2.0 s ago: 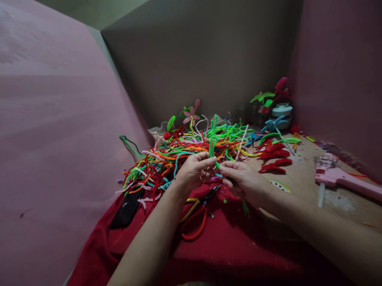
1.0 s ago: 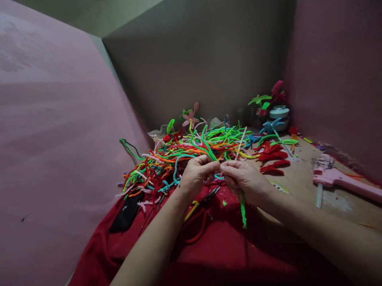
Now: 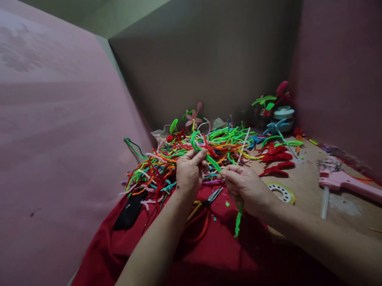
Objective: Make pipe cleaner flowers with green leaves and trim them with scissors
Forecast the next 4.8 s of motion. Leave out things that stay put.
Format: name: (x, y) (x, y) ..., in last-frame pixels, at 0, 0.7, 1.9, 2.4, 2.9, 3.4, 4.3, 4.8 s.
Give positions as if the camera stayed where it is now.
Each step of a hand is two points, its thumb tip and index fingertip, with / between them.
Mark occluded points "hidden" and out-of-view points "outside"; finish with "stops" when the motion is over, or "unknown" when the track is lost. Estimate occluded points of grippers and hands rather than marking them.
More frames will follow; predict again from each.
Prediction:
green pipe cleaner bunch: (217, 168) (211, 170) (210, 167) (207, 169) (203, 169) (202, 172) (212, 173) (212, 169)
left hand: (209, 150)/(204, 157) (182, 144)/(180, 146) (205, 153)/(206, 159) (205, 152)/(199, 157) (197, 148)/(191, 153) (197, 149)/(192, 154) (217, 161)/(212, 166) (215, 160)/(205, 168)
right hand: (220, 171)/(226, 178) (216, 175)/(220, 183) (217, 183)/(210, 183) (213, 183)/(213, 192) (214, 183)/(207, 190) (213, 195)/(210, 203) (211, 173)/(211, 174) (214, 172)/(219, 172)

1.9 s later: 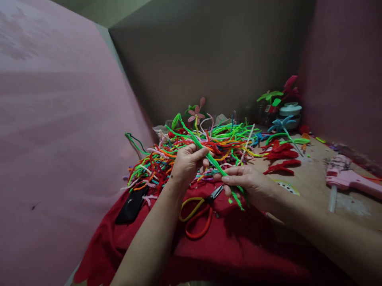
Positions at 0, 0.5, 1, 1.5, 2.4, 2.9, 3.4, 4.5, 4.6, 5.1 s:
green pipe cleaner bunch: (214, 163) (211, 165) (207, 166) (206, 168) (217, 170) (216, 165) (217, 164) (231, 165) (228, 164) (225, 164)
left hand: (209, 149)/(210, 155) (209, 147)/(203, 152) (201, 144)/(195, 148) (201, 145)/(196, 149) (222, 157)/(216, 162) (220, 156)/(209, 164) (219, 153)/(211, 164) (225, 162)/(231, 158) (225, 164)/(229, 159) (223, 171)/(222, 177)
right hand: (221, 180)/(214, 179) (217, 180)/(217, 189) (218, 180)/(210, 187) (217, 192)/(214, 199) (215, 169)/(215, 171) (218, 168)/(224, 169) (217, 170)/(221, 179) (231, 162)/(237, 168) (230, 164)/(239, 169) (228, 174)/(239, 185)

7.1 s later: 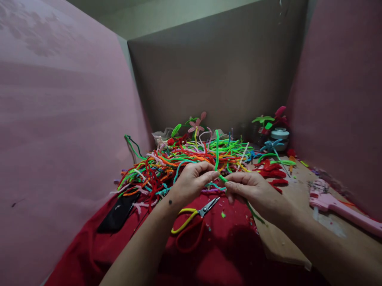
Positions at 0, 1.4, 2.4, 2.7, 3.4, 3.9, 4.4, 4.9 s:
green pipe cleaner bunch: (221, 177) (211, 177) (218, 183) (220, 188) (224, 189) (226, 190) (230, 196) (234, 200)
left hand: (219, 173)/(215, 178) (208, 172)/(203, 177) (216, 182)/(211, 187) (217, 181)/(213, 187) (220, 176)/(221, 181) (221, 173)/(222, 178) (219, 173)/(219, 181) (227, 177)/(222, 181)
right hand: (225, 184)/(231, 200) (215, 199)/(214, 202) (226, 181)/(219, 179) (221, 178)/(222, 186) (222, 183)/(229, 196) (222, 182)/(219, 195) (220, 191)/(219, 198) (223, 193)/(222, 202)

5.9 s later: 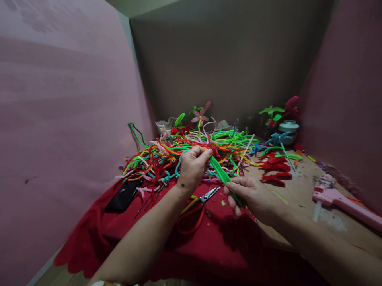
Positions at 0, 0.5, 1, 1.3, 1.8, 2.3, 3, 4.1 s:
green pipe cleaner bunch: (226, 179) (229, 174) (230, 176) (233, 177) (230, 178) (227, 178) (231, 175) (228, 171)
left hand: (215, 151)/(210, 159) (227, 163)/(227, 167) (232, 168)/(220, 178) (236, 172)/(233, 178) (230, 165)/(220, 174) (222, 158)/(210, 165) (232, 171)/(229, 175) (228, 165)/(222, 171)
right hand: (224, 183)/(226, 195) (228, 180)/(229, 191) (230, 178)/(228, 195) (227, 180)/(230, 192) (225, 183)/(225, 192) (226, 184)/(224, 192) (229, 182)/(227, 190) (230, 176)/(231, 185)

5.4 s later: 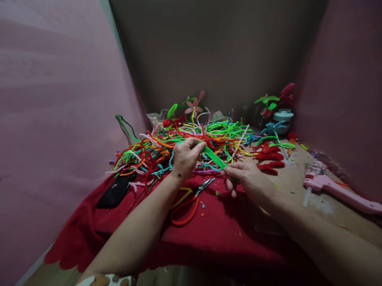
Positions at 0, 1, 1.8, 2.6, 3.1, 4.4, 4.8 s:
right hand: (224, 170)/(223, 178) (224, 171)/(233, 180) (232, 156)/(231, 161) (231, 158)/(231, 160) (230, 164)/(229, 170) (229, 164)/(227, 169) (223, 173)/(224, 180)

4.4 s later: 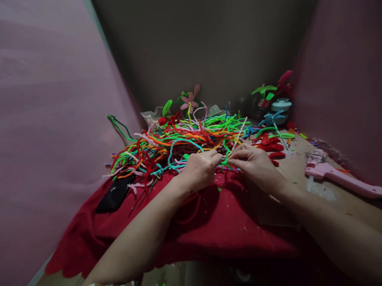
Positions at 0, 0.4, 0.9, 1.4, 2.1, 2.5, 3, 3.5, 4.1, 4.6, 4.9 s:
green pipe cleaner bunch: (224, 160) (223, 160) (222, 151) (218, 152) (221, 154) (221, 157) (221, 163) (225, 167) (228, 166) stops
left hand: (213, 164)/(218, 166) (218, 165)/(219, 170) (218, 150)/(218, 146) (226, 157)/(225, 159) (228, 156)/(228, 153) (226, 157)/(223, 161) (218, 150)/(217, 153) (217, 152)/(217, 158) (207, 138)/(209, 144) (233, 160)/(230, 166) (231, 157)/(226, 166)
right hand: (229, 159)/(227, 163) (224, 168)/(225, 176) (227, 160)/(230, 170) (224, 161)/(225, 172) (223, 164)/(225, 175) (220, 164)/(224, 175) (219, 167)/(230, 176) (223, 171)/(233, 179) (225, 169)/(235, 178) stops

